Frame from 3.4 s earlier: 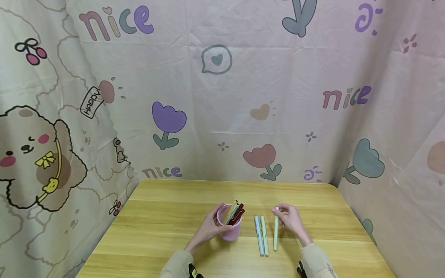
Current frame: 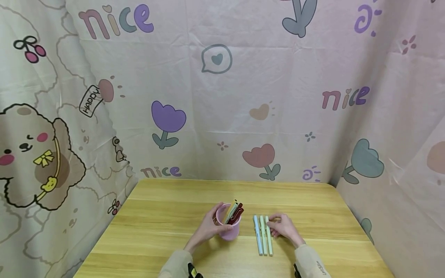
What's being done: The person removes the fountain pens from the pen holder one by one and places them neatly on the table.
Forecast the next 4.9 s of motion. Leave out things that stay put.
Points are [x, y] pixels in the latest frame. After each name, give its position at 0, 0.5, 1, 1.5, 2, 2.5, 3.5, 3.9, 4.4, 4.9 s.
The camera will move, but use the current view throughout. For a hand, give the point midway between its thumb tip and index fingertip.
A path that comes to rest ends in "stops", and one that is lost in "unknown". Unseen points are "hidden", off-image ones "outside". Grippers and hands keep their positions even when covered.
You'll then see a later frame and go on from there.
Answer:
dark red fountain pen: [236, 217] [236, 217] [236, 217] [236, 217] [236, 217] [236, 217] [236, 218] [238, 217] [242, 214] [252, 206]
right hand: [264, 226] [264, 226] [264, 222] [253, 216] [240, 214] [238, 215] [233, 218] [239, 213] [246, 206] [257, 199]

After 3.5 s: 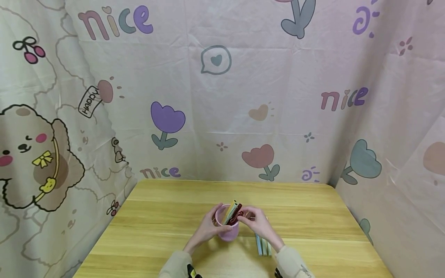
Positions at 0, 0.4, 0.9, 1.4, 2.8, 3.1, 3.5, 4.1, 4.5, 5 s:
dark red fountain pen: [236, 219] [237, 218] [242, 214] [251, 207] [270, 205] [274, 209] [276, 215] [277, 225] [277, 227] [275, 231]
right hand: [233, 219] [238, 214] [246, 207] [256, 199] [267, 199] [271, 203] [272, 208] [272, 217] [272, 220] [271, 225]

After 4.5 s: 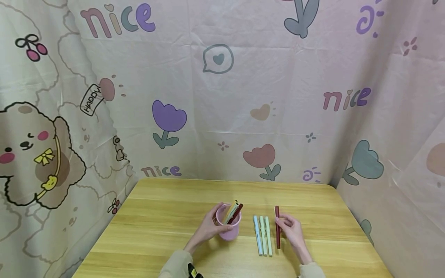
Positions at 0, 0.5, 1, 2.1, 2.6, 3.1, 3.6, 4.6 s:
dark red fountain pen: [277, 227] [276, 231] [276, 232] stops
right hand: [273, 220] [271, 225] stops

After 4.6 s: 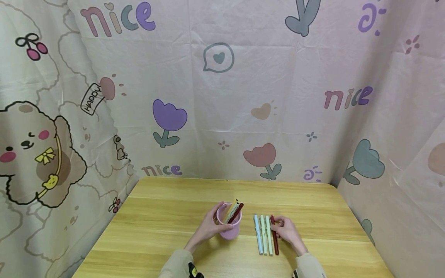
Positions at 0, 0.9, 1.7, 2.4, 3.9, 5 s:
right hand: [270, 227] [270, 225] [260, 214] [241, 211] [232, 215] [246, 206]

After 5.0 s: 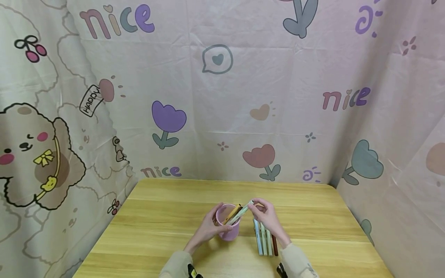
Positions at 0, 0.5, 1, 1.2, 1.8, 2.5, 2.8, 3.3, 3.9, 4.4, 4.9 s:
pale green fountain pen: [241, 212] [245, 209] [256, 204] [260, 202] [268, 202] [274, 208] [280, 215] [283, 223] [283, 229] [282, 232] [281, 233]
right hand: [245, 207] [253, 202] [263, 197] [267, 196] [272, 200] [277, 205] [279, 205] [278, 212] [277, 219] [276, 220] [275, 223]

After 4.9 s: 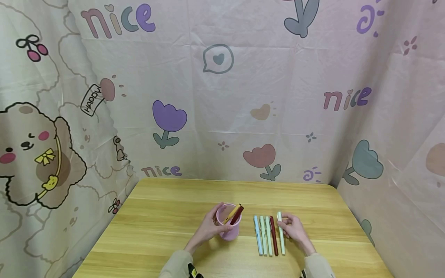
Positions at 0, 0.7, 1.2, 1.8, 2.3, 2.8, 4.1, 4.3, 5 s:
right hand: [275, 223] [273, 227] [273, 228] [274, 227] [275, 226] [274, 226] [275, 224] [275, 222] [263, 212]

